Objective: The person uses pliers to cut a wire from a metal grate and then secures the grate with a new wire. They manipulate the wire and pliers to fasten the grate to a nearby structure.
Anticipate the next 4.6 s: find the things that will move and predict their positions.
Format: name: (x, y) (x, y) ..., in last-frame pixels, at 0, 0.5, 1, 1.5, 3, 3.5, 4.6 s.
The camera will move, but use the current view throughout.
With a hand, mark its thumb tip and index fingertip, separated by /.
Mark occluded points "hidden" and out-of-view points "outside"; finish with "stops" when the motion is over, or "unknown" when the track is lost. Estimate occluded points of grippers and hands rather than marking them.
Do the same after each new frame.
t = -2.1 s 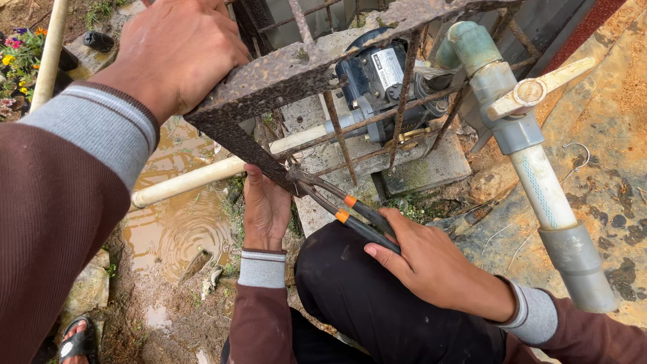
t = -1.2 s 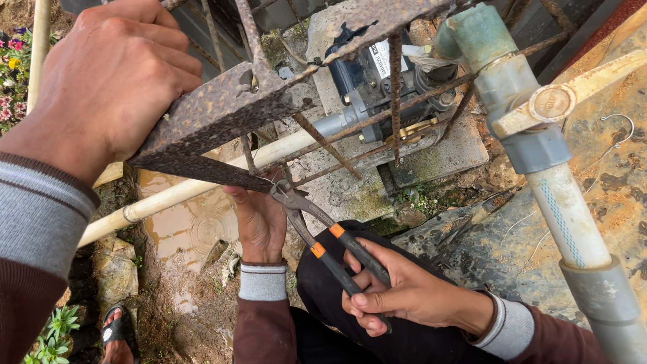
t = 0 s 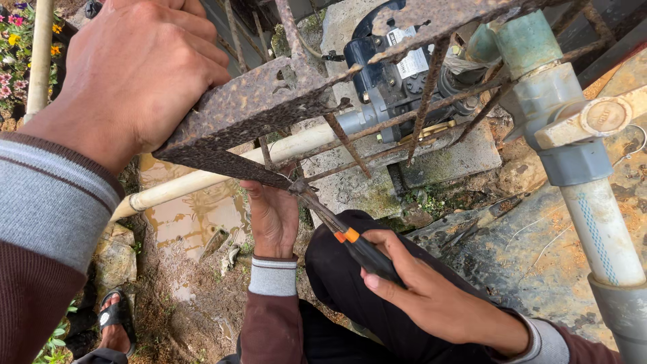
pliers with black and orange handles: (347, 236) (344, 235) (342, 242) (344, 246) (347, 221) (342, 232) (339, 236)
left hand: (149, 2)/(159, 50) (189, 33)/(207, 64) (218, 77)/(195, 67) (213, 66)/(206, 71) (198, 23)/(202, 52) (192, 8)/(206, 44) outside/(203, 40)
right hand: (378, 269)/(369, 242) (358, 286)/(374, 257) (371, 267)/(337, 283) (383, 297)/(353, 270) (365, 278)/(363, 262) (360, 280)/(357, 245) (377, 261)/(343, 272)

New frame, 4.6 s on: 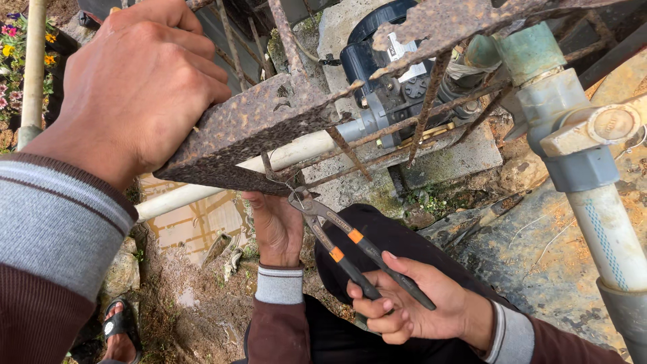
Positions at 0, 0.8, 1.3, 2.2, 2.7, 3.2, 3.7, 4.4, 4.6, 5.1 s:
pliers with black and orange handles: (346, 245) (350, 237) (347, 239) (350, 231) (342, 249) (343, 250) (352, 236) (352, 235) (341, 248) (347, 239)
left hand: (166, 14)/(205, 56) (227, 74)/(207, 82) (187, 40)/(210, 64) (171, 23)/(205, 62) (178, 49)/(207, 79) (208, 98)/(193, 100) (209, 91)/(189, 89) (215, 82)/(195, 85) (220, 92)/(197, 89) (205, 98)/(188, 94)
right hand: (386, 270)/(351, 282) (367, 283)/(366, 247) (375, 270)/(353, 278) (359, 282)/(345, 260) (377, 289)/(342, 267) (373, 256)/(335, 284) (361, 268)/(364, 237) (361, 271)/(355, 234) (357, 280)/(339, 260) (353, 278)/(349, 251)

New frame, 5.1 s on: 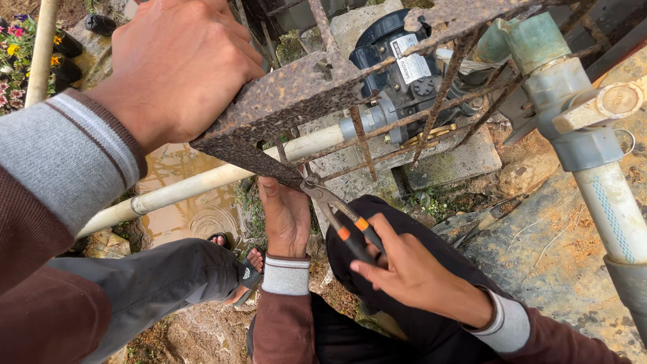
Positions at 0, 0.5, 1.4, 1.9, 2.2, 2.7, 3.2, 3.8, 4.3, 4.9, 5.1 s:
left hand: (226, 80)/(210, 76) (229, 86)/(211, 76) (234, 80)/(217, 76) (236, 79)/(224, 75) (234, 90)/(227, 78) (224, 87)/(207, 71) (230, 78)/(215, 74) (225, 89)/(206, 78) (224, 79)/(208, 74) (223, 80)/(215, 74) (224, 78)/(217, 73)
right hand: (357, 266)/(353, 241) (383, 243)/(356, 272) (365, 283)/(360, 251) (362, 268)/(359, 233) (380, 257)/(348, 266) (362, 268)/(364, 232) (362, 271)/(336, 238) (364, 276)/(336, 234) (361, 274)/(349, 257) (364, 277)/(351, 247) (354, 275)/(353, 250)

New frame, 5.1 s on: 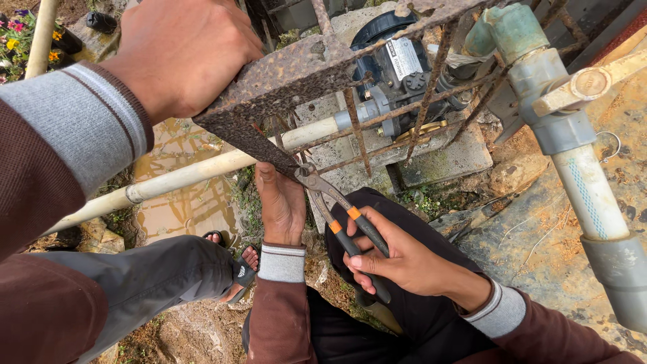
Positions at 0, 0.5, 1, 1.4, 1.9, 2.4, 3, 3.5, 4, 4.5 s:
pliers with black and orange handles: (345, 219) (347, 217) (350, 214) (355, 207) (344, 232) (359, 241) (402, 222) (513, 267) (503, 274) (503, 274)
wire hanger with hook: (606, 160) (606, 160) (606, 160) (606, 160) (606, 160) (606, 160) (606, 160) (606, 160) (606, 160) (457, 191)
left hand: (228, 70)/(221, 65) (229, 61)/(225, 55) (231, 68)/(240, 57) (226, 64)/(229, 61) (231, 56)/(227, 67) (225, 74)/(216, 71) (258, 150)/(262, 139) (231, 156)/(243, 139) (263, 190)/(273, 183) (400, 234)/(399, 209)
right hand: (352, 261)/(351, 238) (353, 257)/(349, 211) (360, 255)/(353, 247) (363, 257)/(379, 210) (375, 254)/(359, 240) (384, 255)/(382, 255) (420, 246)/(406, 235) (527, 282)/(534, 269) (542, 205)/(547, 197) (517, 233)/(509, 225)

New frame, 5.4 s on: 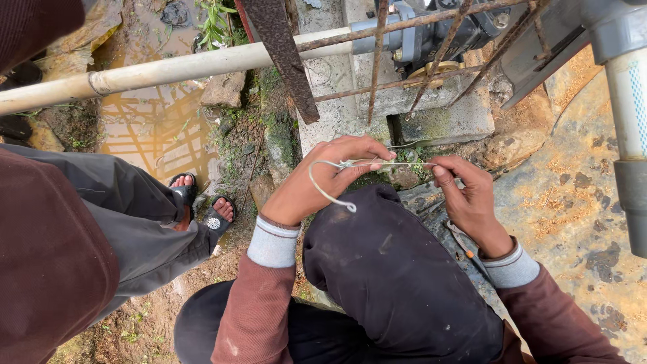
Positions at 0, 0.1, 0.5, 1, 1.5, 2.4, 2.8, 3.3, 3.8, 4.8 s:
pliers with black and orange handles: (468, 253) (468, 253) (468, 253) (482, 248) (481, 231) (437, 201) (440, 203) (446, 207) (464, 221) (507, 251)
wire hanger with hook: (356, 164) (363, 159) (371, 130) (360, 124) (357, 130) (372, 138) (372, 136) (374, 136) (406, 133) (443, 151)
left hand: (379, 171)/(389, 156) (377, 167)/(383, 158) (387, 150)/(388, 152) (372, 138)/(362, 161) (370, 151)/(373, 154) (375, 155)/(418, 154) (373, 150)/(423, 140) (373, 152)/(423, 144) (386, 158)/(435, 159) (450, 150)/(474, 180)
right hand: (431, 168)/(426, 165) (438, 162)/(433, 158) (481, 167)/(496, 152) (479, 263)/(483, 234) (478, 241)/(475, 227) (444, 216)/(433, 199) (447, 220)/(432, 202) (452, 219)/(441, 215) (466, 227)/(464, 252) (505, 262)/(504, 241)

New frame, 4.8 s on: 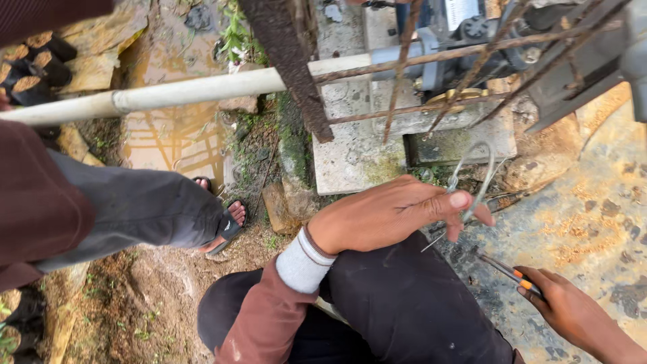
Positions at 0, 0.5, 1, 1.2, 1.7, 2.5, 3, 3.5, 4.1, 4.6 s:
wire hanger with hook: (455, 182) (527, 237) (497, 265) stops
short thin piece of wire: hidden hidden (586, 190) (575, 107) (573, 61) hidden hidden hidden hidden hidden
left hand: (460, 196)/(486, 221) (540, 244)/(530, 257) (505, 240)/(488, 231) (516, 169)/(503, 168) (494, 96)/(503, 71) (529, 86)/(545, 58) (516, 81)/(512, 40) (536, 65)/(517, 6) (542, 86)/(549, 67) (533, 73)/(492, 26)
right hand: (518, 292)/(519, 269) (538, 257)/(534, 246) (591, 202)/(574, 190) (575, 150)/(556, 139) (575, 67)/(567, 45) (563, 19)/(557, 6) (623, 141)/(625, 125) (618, 31)/(610, 9) (645, 13)/outside outside

